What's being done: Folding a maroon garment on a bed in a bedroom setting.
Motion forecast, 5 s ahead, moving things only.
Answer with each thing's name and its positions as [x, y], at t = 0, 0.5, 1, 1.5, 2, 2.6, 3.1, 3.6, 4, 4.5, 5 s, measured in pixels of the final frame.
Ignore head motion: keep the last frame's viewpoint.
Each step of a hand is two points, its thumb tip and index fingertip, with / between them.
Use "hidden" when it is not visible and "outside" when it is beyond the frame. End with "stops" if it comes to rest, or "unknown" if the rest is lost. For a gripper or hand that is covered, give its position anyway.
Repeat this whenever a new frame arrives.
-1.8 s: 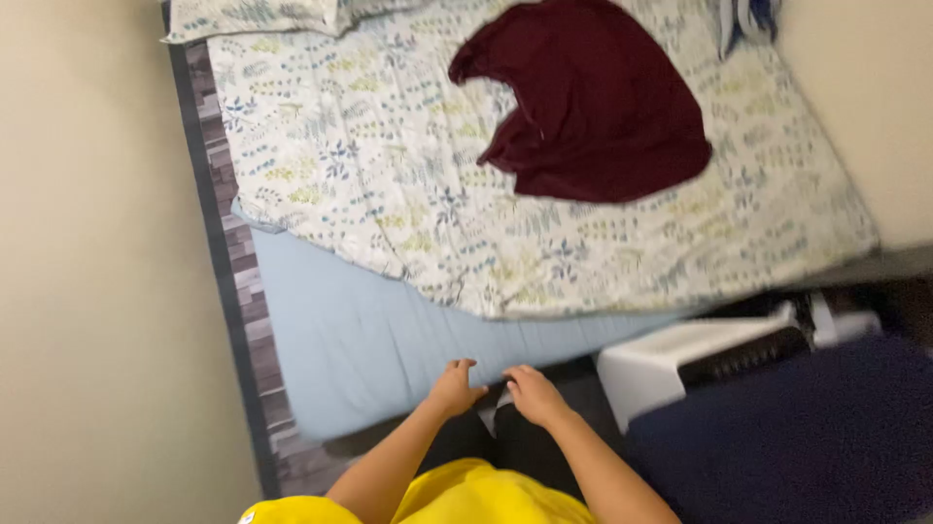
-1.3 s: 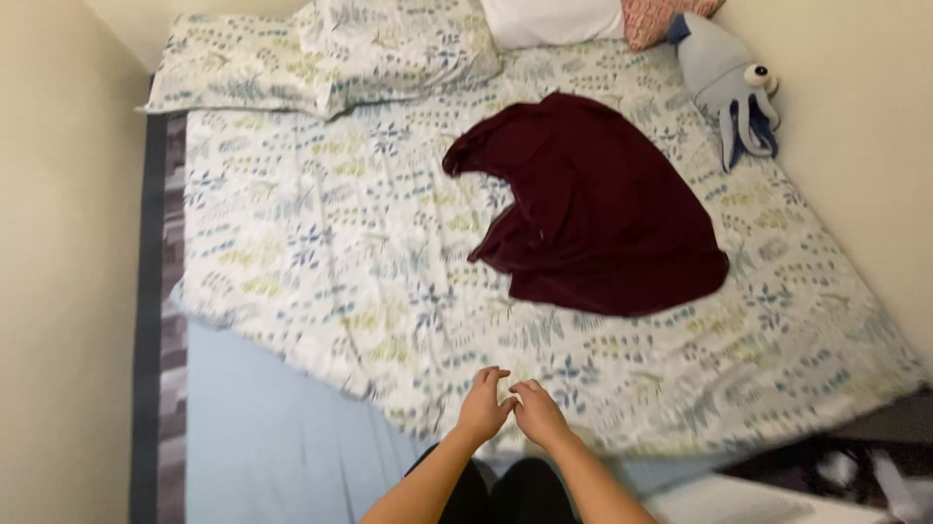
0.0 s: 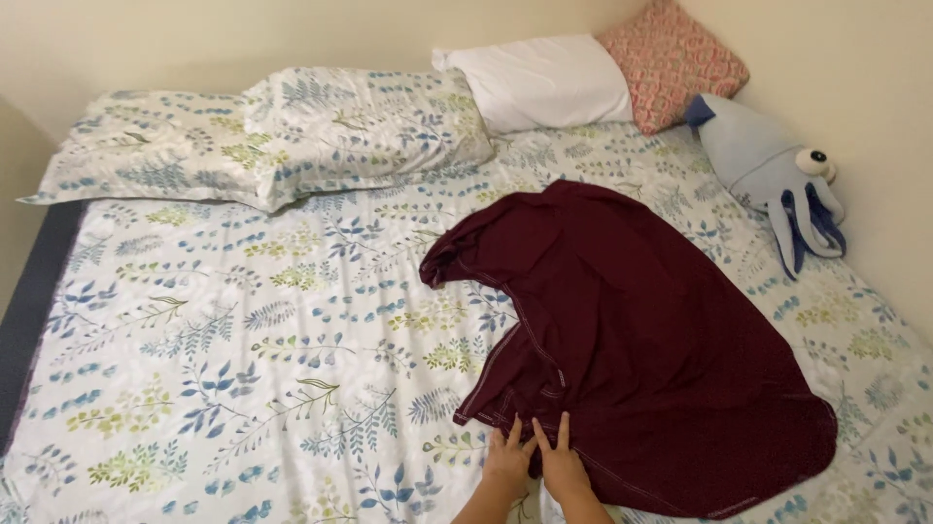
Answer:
maroon garment: [639, 352] [639, 352] [639, 352] [633, 324] [613, 328] [619, 338] [596, 338] [578, 370] [527, 470] outside outside
left hand: [525, 489]/[537, 433] [520, 472]/[531, 418] [516, 463]/[522, 423] [509, 453]/[508, 444] [526, 449]/[525, 438] [519, 455]/[527, 423] [508, 478]/[517, 466] outside outside outside/[451, 507] outside/[276, 480]
right hand: [556, 467]/[532, 419] [555, 449]/[540, 407] [551, 460]/[534, 412] [553, 442]/[550, 427] [539, 482]/[541, 466] [535, 467]/[539, 441] [520, 493]/[521, 476] outside/[510, 521] outside/[543, 516] outside/[513, 514] [524, 521]/[518, 503]

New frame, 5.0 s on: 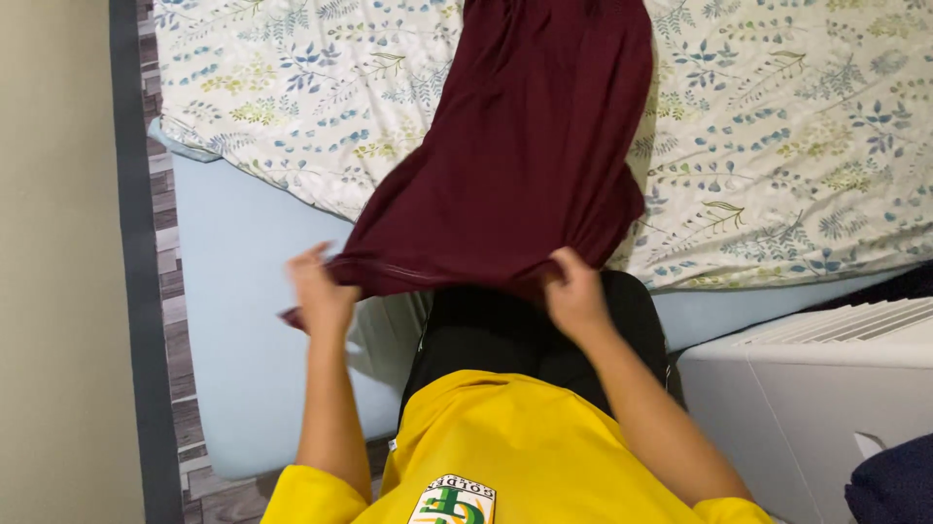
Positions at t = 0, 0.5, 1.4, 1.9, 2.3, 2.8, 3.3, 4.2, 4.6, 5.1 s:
maroon garment: [518, 163] [512, 146] [572, 36] outside outside hidden [604, 60] [806, 40] hidden outside
left hand: [349, 284]/[329, 244] [416, 267]/[411, 260] [540, 332]/[522, 214] [558, 266]/[640, 75] unknown
right hand: [547, 272]/[543, 258] [520, 305]/[524, 281] [586, 281]/[578, 260] [744, 283]/[710, 219] [706, 163]/[682, 122] unknown

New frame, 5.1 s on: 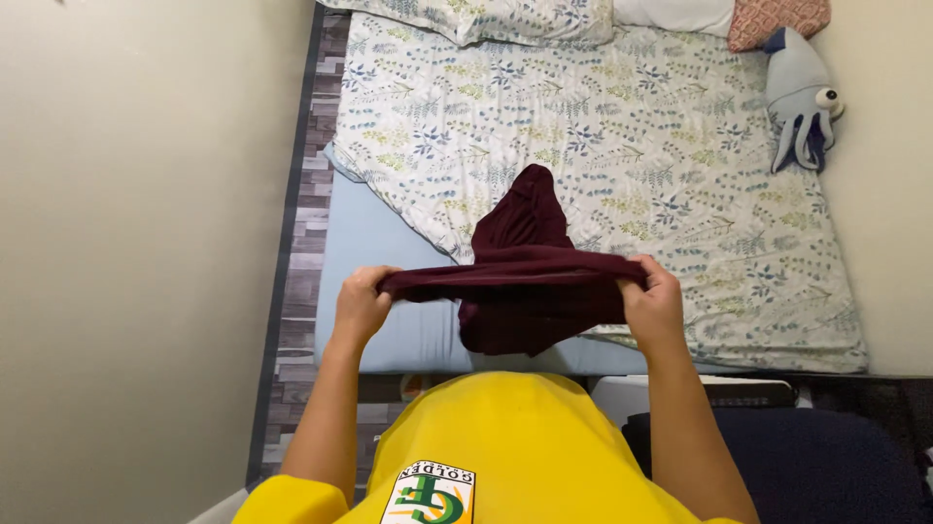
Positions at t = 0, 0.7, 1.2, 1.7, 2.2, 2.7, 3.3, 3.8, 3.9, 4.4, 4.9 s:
maroon garment: [522, 274] [520, 245] [556, 286] [539, 273] [571, 291] [532, 312] [495, 301] [507, 230] [497, 266] [500, 269] [510, 260]
left hand: [390, 286]/[400, 272] [523, 312]/[509, 288] [459, 329]/[455, 317] [536, 321]/[528, 268] [399, 284]/[398, 282] [473, 291]/[480, 269] [408, 239]/[434, 228] [374, 246]/[378, 247] [371, 302]/[371, 295] [499, 322]/[498, 301] [342, 276]/[340, 265]
right hand: [617, 273]/[616, 268] [482, 326]/[493, 257] [705, 250]/[693, 255] [533, 305]/[533, 275] [762, 239]/[746, 246] [572, 306]/[562, 279] [569, 250]/[556, 244] [620, 287]/[610, 274] [608, 338]/[611, 318] [500, 333]/[496, 298] [634, 237]/[632, 219]

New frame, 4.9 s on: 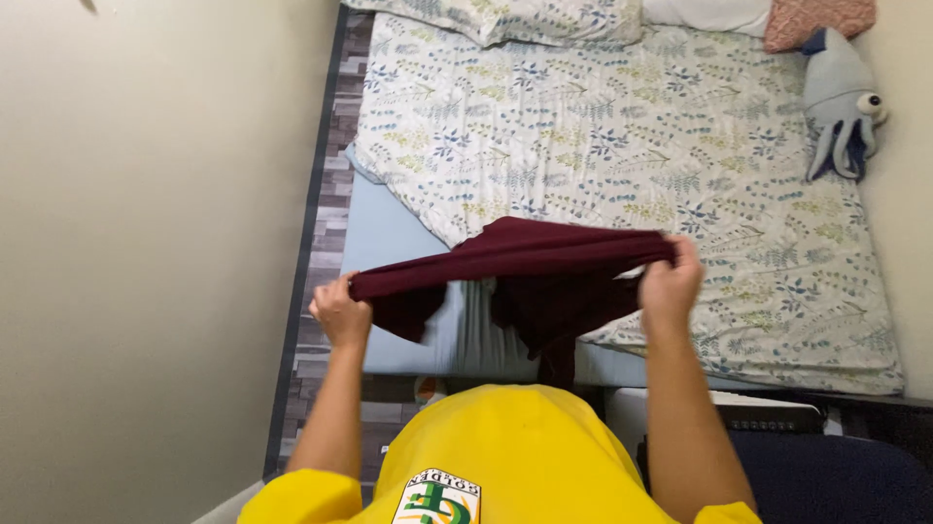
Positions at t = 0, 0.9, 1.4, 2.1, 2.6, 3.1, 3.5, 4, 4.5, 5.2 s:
maroon garment: [528, 277] [528, 293] [516, 271] [527, 288] [533, 285] [522, 294] [465, 328] [505, 324] [475, 313] [480, 305]
left hand: [357, 288]/[355, 277] [327, 291]/[329, 282] [464, 336]/[461, 329] [501, 314]/[504, 308] [507, 315]/[490, 314] [475, 341]/[478, 325] [231, 349]/[234, 341] [434, 340]/[442, 326] [303, 295]/[302, 286] [465, 325]/[455, 319]
right hand: [657, 257]/[656, 239] [666, 252]/[659, 242] [562, 297]/[548, 296] [544, 337]/[531, 310] [525, 336]/[520, 322] [498, 358]/[506, 342] [570, 356]/[568, 348] [508, 378]/[514, 354] [617, 314]/[607, 305] [477, 336]/[483, 316]

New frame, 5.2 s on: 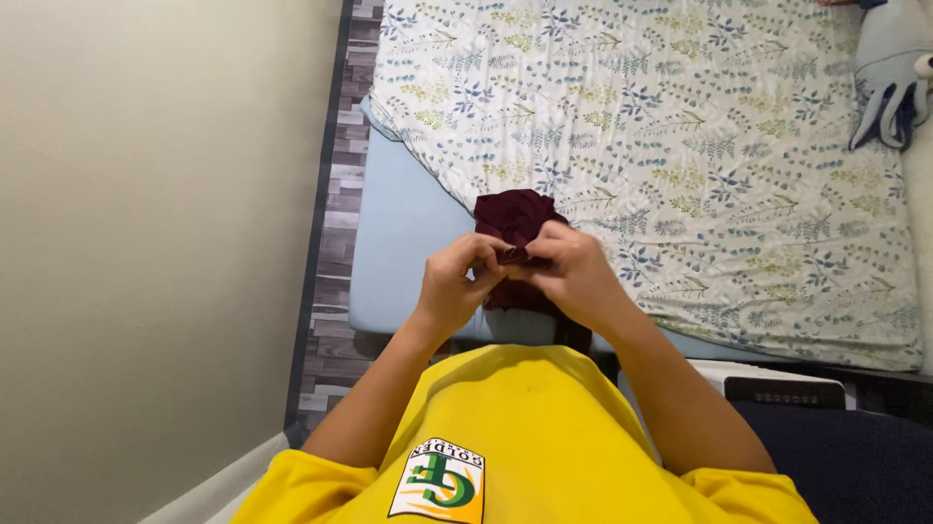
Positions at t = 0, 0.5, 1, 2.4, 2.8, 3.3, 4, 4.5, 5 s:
maroon garment: [519, 247] [536, 263] [540, 263] [546, 287] [564, 268] [555, 277] [555, 272] [561, 275] [551, 280]
left hand: [502, 267]/[493, 260] [522, 259]/[517, 243] [551, 295]/[552, 277] [518, 268]/[519, 257] [503, 264]/[509, 243] [547, 285]/[547, 268] [530, 297]/[536, 282] [559, 292]/[561, 275] [539, 310]/[544, 295]
right hand: [514, 278]/[522, 258] [586, 240]/[561, 230] [602, 243]/[583, 234] [568, 265]/[567, 249] [632, 242]/[638, 234] [596, 259]/[594, 241] [596, 255]/[597, 236] [588, 278]/[586, 254] [594, 280]/[586, 255]

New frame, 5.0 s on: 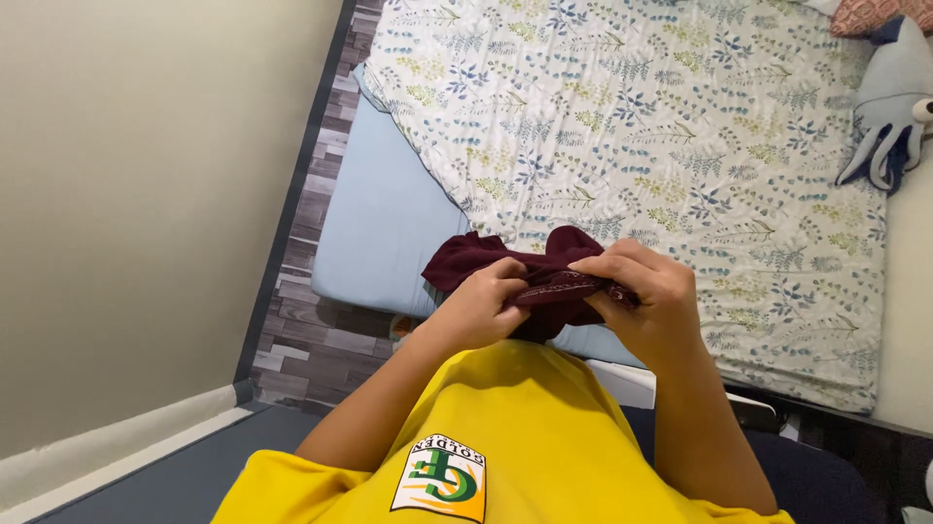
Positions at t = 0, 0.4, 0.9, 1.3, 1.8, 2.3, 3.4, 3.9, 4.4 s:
maroon garment: [539, 282] [540, 288] [547, 292] [550, 290] [573, 277] [493, 266] [532, 286] [553, 277] [554, 275]
left hand: [522, 309]/[529, 295] [497, 293]/[496, 285] [533, 292]/[531, 278] [513, 304]/[511, 293] [485, 302]/[486, 292] [554, 294]/[541, 283] [510, 300]/[506, 286] [469, 266]/[465, 264] [529, 253]/[519, 247]
right hand: [583, 289]/[579, 264] [591, 287]/[591, 262] [581, 292]/[576, 268] [608, 273]/[608, 250] [701, 243]/[707, 231] [540, 300]/[541, 225] [562, 279]/[574, 258] [617, 246]/[632, 236] [552, 282]/[569, 220]

